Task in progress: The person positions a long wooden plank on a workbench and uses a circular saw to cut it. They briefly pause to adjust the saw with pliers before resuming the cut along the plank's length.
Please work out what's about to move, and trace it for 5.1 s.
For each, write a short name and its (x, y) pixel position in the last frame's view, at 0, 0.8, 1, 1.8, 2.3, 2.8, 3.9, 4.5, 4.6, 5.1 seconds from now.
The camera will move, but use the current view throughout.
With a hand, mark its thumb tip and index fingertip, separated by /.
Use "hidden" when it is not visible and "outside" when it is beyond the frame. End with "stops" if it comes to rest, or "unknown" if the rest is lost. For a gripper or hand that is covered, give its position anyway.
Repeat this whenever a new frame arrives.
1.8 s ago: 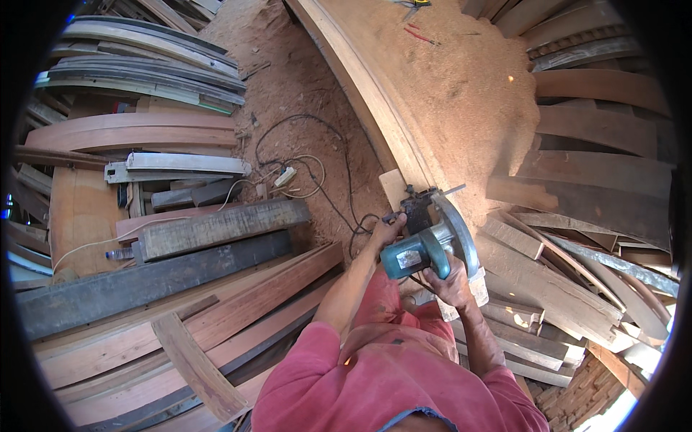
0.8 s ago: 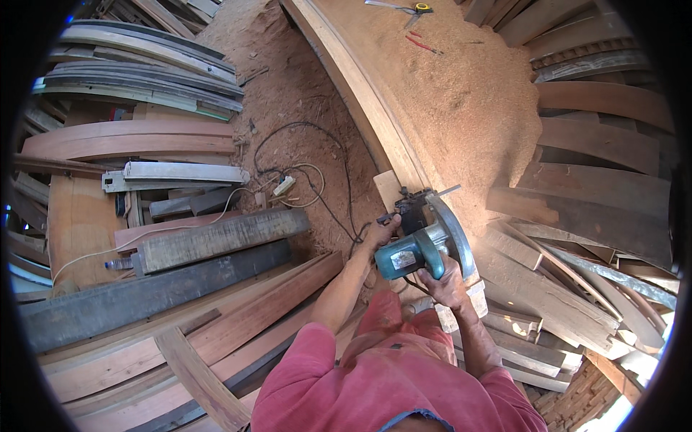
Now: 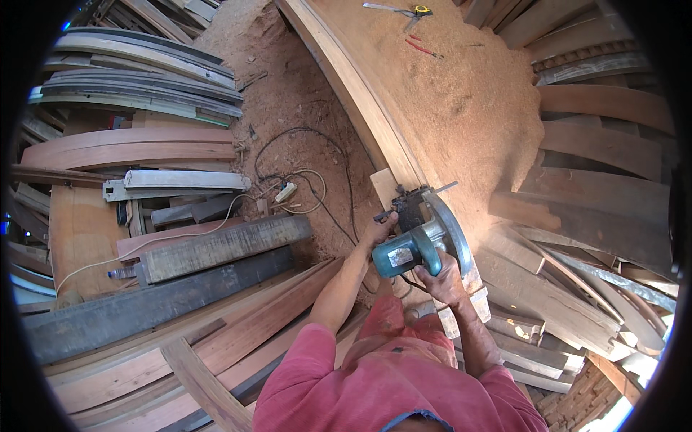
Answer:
teal circular saw: (423, 241) (417, 227) (415, 224) (408, 209) (404, 200) (399, 190) (389, 167) (390, 151) (378, 149) (380, 143)
left hand: (396, 212)/(397, 221) (392, 200)/(392, 209) (390, 198)/(390, 207) (384, 185)/(384, 192) (379, 178)/(380, 186) (375, 169)/(376, 179) (369, 150)/(370, 161) (378, 186)/(378, 179) (380, 190)/(377, 183) (384, 179)/(378, 173)
right hand: (418, 270)/(420, 258) (413, 255)/(415, 242) (411, 251)/(413, 239) (404, 234)/(406, 221) (398, 222)/(400, 208) (394, 211)/(396, 198) (380, 179)/(384, 171) (378, 166)/(378, 153) (371, 163)/(370, 152) (367, 153)/(368, 141)

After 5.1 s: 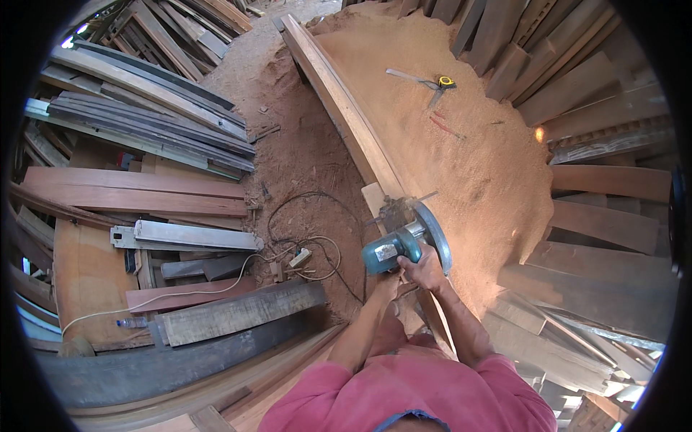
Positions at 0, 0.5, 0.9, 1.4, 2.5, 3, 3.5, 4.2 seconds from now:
teal circular saw: (405, 238) (399, 228) (395, 220) (390, 208) (378, 183) (374, 172) (367, 162) (363, 151)
left hand: (405, 266)/(399, 258) (397, 257)/(391, 250) (393, 250)/(388, 241) (392, 237)/(386, 229) (380, 212)/(374, 205) (378, 204)/(371, 197) (373, 192)/(366, 189) (368, 184)/(363, 179)
right hand: (399, 260)/(399, 246) (392, 247)/(392, 233) (387, 237)/(386, 224) (382, 224)/(382, 212) (367, 193)/(369, 183) (364, 179)/(364, 170) (355, 166)/(356, 158) (351, 155)/(351, 148)

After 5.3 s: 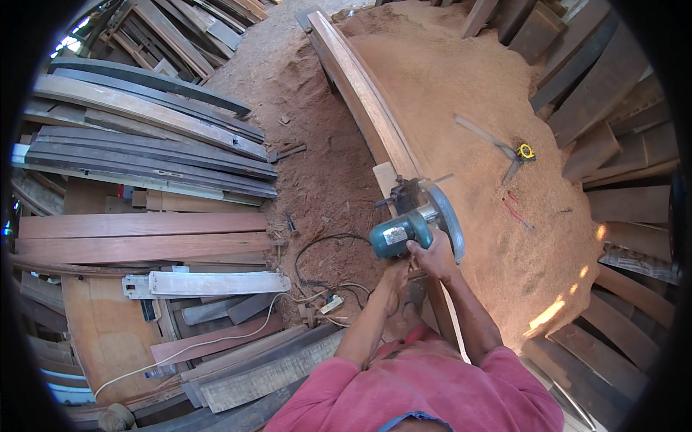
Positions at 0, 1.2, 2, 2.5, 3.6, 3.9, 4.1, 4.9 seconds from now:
teal circular saw: (416, 221) (407, 195) (400, 179) (395, 168) (383, 145) (377, 143) (379, 136) (372, 121)
left hand: (415, 255)/(412, 246) (405, 228)/(404, 220) (400, 208)/(399, 206) (396, 196)/(394, 192) (386, 173)/(384, 172) (385, 177)/(381, 170) (382, 164)/(380, 162) (377, 147)/(373, 143)
right hand: (410, 243)/(412, 232) (398, 211)/(400, 201) (391, 194)/(394, 185) (387, 179)/(388, 171) (373, 153)/(376, 147) (367, 147)/(370, 141) (367, 142)/(371, 136) (361, 126)/(364, 121)

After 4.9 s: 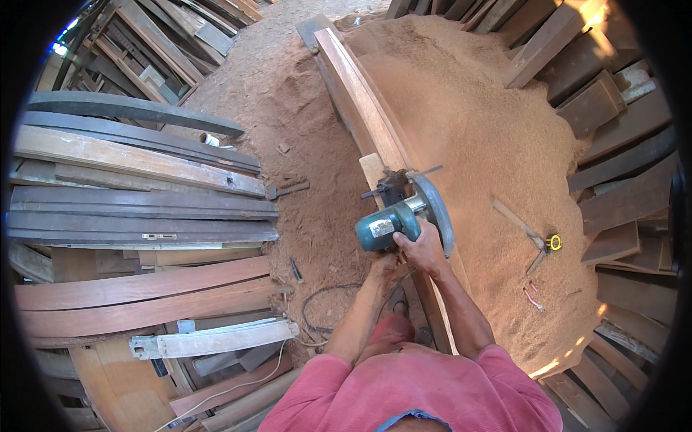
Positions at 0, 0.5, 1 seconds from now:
teal circular saw: (404, 214) (400, 201) (391, 189)
left hand: (405, 238)/(400, 232) (398, 227)/(394, 222) (394, 221)/(391, 212)
right hand: (397, 235)/(399, 224) (389, 220)/(392, 209) (383, 206)/(385, 196)

